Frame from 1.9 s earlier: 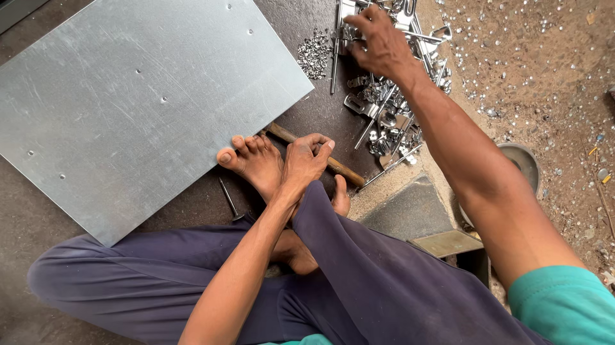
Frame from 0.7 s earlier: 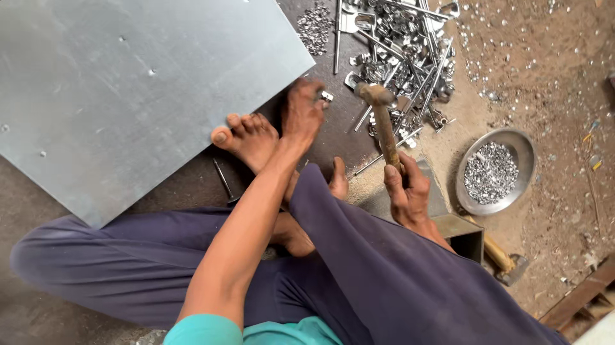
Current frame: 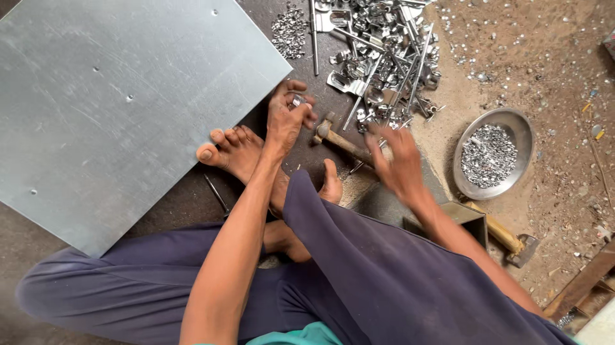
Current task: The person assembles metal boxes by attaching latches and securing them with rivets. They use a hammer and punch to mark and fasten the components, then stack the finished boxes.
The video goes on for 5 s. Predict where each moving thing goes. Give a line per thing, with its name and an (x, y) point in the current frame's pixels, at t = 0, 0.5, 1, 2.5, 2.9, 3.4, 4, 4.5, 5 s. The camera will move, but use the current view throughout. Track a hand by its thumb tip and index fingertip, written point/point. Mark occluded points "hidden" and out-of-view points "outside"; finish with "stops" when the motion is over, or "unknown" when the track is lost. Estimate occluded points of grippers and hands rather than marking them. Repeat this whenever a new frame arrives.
chrome latch with rod: hidden hidden hidden (204, 102) (183, 115) (188, 170) (195, 199) (159, 160) (125, 137)
small chrome rod bracket: hidden hidden hidden hidden hidden hidden hidden (162, 118) (138, 99)
small chrome rod bracket: hidden hidden hidden (134, 144) (160, 141) (196, 185) (200, 210) (159, 158) (112, 138)
left hand: (310, 105)/(308, 89) (307, 93)/(315, 94) (196, 102)/(178, 64) (166, 145)/(151, 138) (174, 137)/(157, 134) (147, 108)/(147, 98) (159, 125)/(164, 111) (130, 148)/(105, 128) (177, 165)/(169, 153)
right hand: (367, 140)/(375, 127) (336, 102)/(341, 84) (405, 97)/(410, 85) (237, 116)/(238, 113) (221, 127)/(219, 127) (210, 164)/(203, 160) (216, 187)/(204, 181) (220, 144)/(205, 144) (184, 146)/(168, 132)

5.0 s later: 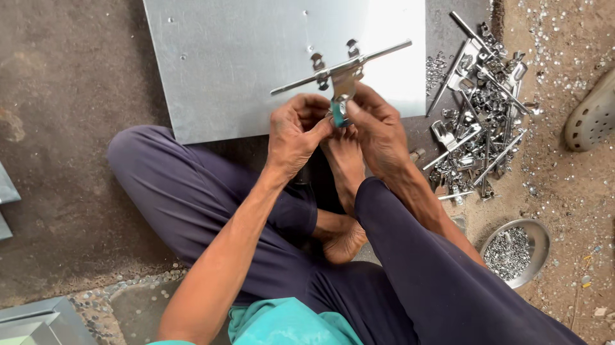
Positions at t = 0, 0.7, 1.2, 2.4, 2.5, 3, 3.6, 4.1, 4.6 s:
galvanized metal sheet: (286, 53) (286, 53) (286, 53) (283, 55) (280, 52) (278, 41) (282, 28) (287, 36) (274, 51)
chrome latch with rod: (343, 75) (311, 93) (311, 96) (316, 99) stops
small chrome rod bracket: (353, 51) (316, 64) stops
small chrome rod bracket: (319, 70) (309, 111) (312, 111) stops
small chrome latch staple: (338, 112) (335, 96) (336, 101) (348, 100) stops
left hand: (333, 120)/(329, 106) (300, 122)/(300, 109) (300, 112)/(298, 97) (191, 64)/(174, 62) (190, 64)/(182, 72) (193, 56)/(180, 63) (189, 54)/(179, 58) (191, 49)/(174, 62) (165, 73)/(146, 69)
right hand: (354, 108)/(345, 89) (337, 111)/(328, 91) (346, 106)/(331, 92) (455, 162)/(457, 154) (450, 141)/(455, 131) (367, 125)/(377, 97) (339, 101)/(340, 87) (423, 146)/(430, 131) (471, 164)/(489, 155)

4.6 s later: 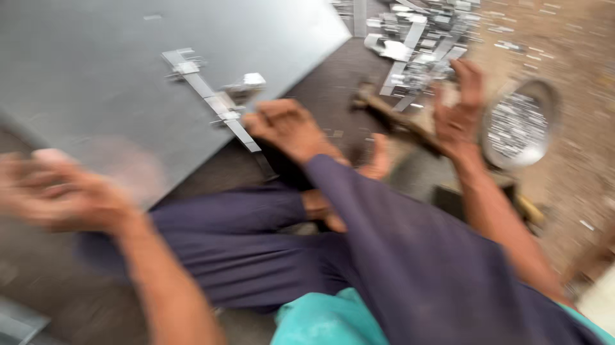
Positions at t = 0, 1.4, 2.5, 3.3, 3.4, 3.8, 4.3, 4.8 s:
galvanized metal sheet: (154, 67) (154, 67) (95, 53) (179, 55) (198, 75) stops
chrome latch with rod: (219, 102) (219, 102) (219, 102) (219, 102) (219, 102) (228, 97) stops
pink marker pen: hidden hidden outside hidden hidden hidden (244, 80) (247, 90)
small chrome rod bracket: (229, 116) (229, 116) (229, 116) (229, 116) (229, 116) (235, 109) (246, 101) (253, 103)
left hand: (47, 156)/(28, 162) (145, 138)/(107, 139) (24, 127)/(33, 137) (90, 126)/(77, 125) (119, 129)/(97, 120) (233, 124)/(223, 110) (235, 122)/(226, 113) (238, 122)/(228, 113)
right hand: (431, 80)/(447, 62) (410, 58)/(412, 46) outside (357, 0)/outside outside outside (265, 90)/(244, 66) (260, 94)/(236, 77)

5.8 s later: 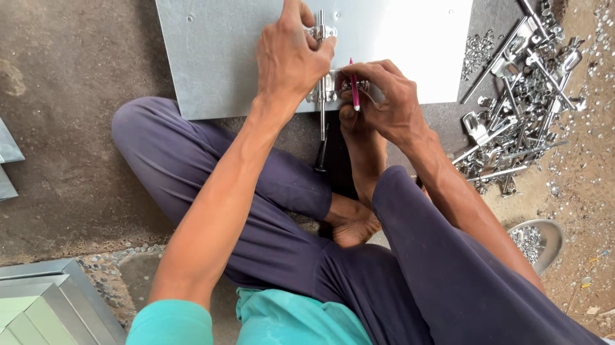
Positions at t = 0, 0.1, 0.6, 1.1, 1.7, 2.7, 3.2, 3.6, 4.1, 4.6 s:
chrome latch with rod: (325, 81) (325, 80) (327, 80) (322, 86) (313, 82) (310, 79) (312, 86) stops
pink marker pen: (355, 86) (354, 86) (354, 85) (387, 81) (328, 107) (304, 110) (332, 28) (320, 31) (348, 37) (376, 97)
small chrome rod bracket: (322, 32) (323, 32) (323, 25) (309, 32) stops
left hand: (327, 39)/(307, 21) (326, 30)/(309, 12) (321, 25)/(315, 38) (321, 79)/(312, 3) (320, 80)/(314, 15) (320, 79)/(312, 17) (317, 87)/(312, 16) (317, 87)/(313, 17) (315, 84)/(305, 17) (319, 75)/(297, 45)
right hand: (351, 93)/(345, 67) (352, 93)/(346, 67) (350, 93)/(346, 67) (372, 85)/(375, 67) (333, 109)/(329, 97) (315, 108)/(309, 99) (335, 31)/(334, 23) (323, 34)/(322, 23) (350, 42)/(346, 33) (376, 92)/(362, 90)

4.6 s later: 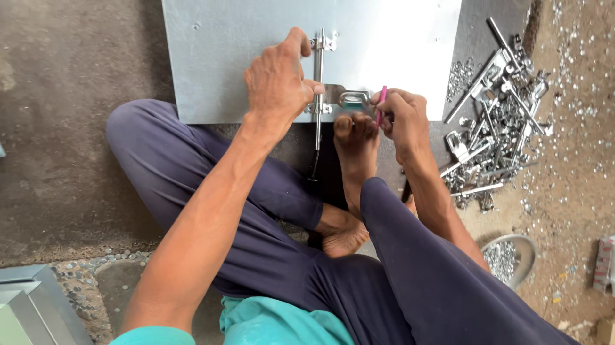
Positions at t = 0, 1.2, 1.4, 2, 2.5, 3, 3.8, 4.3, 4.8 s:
galvanized metal sheet: (309, 50) (309, 50) (309, 50) (309, 50) (309, 50) (358, 60) (359, 73) (407, 104) (407, 104)
wooden-handled ball-peen hammer: (407, 192) (407, 192) (407, 192) (407, 192) (407, 192) (407, 192) (407, 192) (428, 205) (424, 179)
dark steel punch: (315, 166) (315, 166) (315, 166) (315, 166) (315, 166) (315, 166) (330, 155) (340, 147) (350, 93)
chrome latch with rod: (324, 93) (314, 88) (315, 87) (312, 89) (111, 48) (139, 54) stops
pink marker pen: (381, 105) (371, 94) (359, 92) (394, 144) (461, 136) stops
small chrome rod bracket: (323, 43) (323, 43) (323, 43) (327, 40) (85, 10) (116, 16) stops
small chrome rod bracket: (319, 108) hidden hidden hidden (127, 65) (161, 69) stops
small chrome latch staple: (353, 100) (343, 96) (345, 97) (351, 101) (426, 135) (442, 129) stops
left hand: (324, 84)/(306, 55) (337, 107)/(339, 91) (335, 104)/(338, 90) (309, 65)/(304, 33) (118, 46)/(114, 49) (261, 74)/(272, 82) (277, 130)/(281, 130) (326, 149)/(329, 148) (349, 102)/(350, 88)
right hand: (378, 102)/(364, 100) (362, 101)/(365, 91) (355, 99)/(358, 88) (398, 148)/(408, 136) (423, 132)/(425, 133) (465, 95)/(453, 113) (434, 117)/(429, 122) (419, 225)/(430, 222) (431, 215)/(427, 200)

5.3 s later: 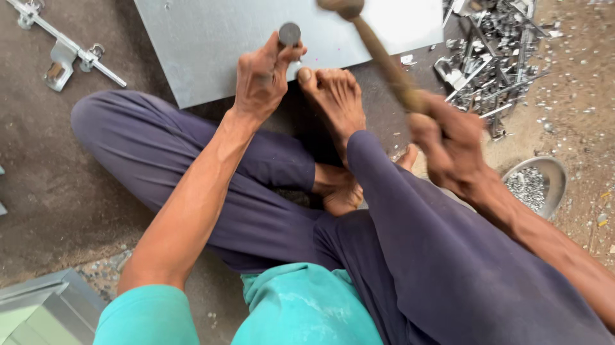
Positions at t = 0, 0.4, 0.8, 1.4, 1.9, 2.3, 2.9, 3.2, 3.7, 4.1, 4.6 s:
galvanized metal sheet: (293, 31) (293, 31) (293, 31) (293, 31) (293, 31) (293, 31) (293, 31) (293, 31) (258, 14) (276, 23) (276, 23)
wooden-handled ball-peen hammer: (381, 59) (392, 71) (491, 69) (418, 57) (440, 76) (414, 60) (428, 70) (452, 40) (432, 21) (322, 57) outside
dark steel punch: (291, 42) (288, 23) (309, 31) (320, 10) (333, 17) (320, 2) (331, 26) outside (118, 44) outside outside
left hand: (296, 45)/(294, 34) (304, 37)/(303, 30) (308, 40)/(309, 17) (324, 20)/(322, 10) (336, 24)/(333, 3) (332, 15)/(331, 7) (337, 35)/(333, 28) (240, 15)/outside (144, 48)/(145, 39) outside (277, 5)/outside
right hand: (424, 116)/(416, 113) (413, 125)/(406, 105) (463, 122)/(449, 112) (431, 123)/(420, 125) (439, 112)/(428, 109) (429, 114)/(422, 107) (436, 127)/(427, 119) (441, 81)/(428, 93) (419, 75)/(427, 79) (350, 98)/(352, 83) (405, 70)/(399, 64)

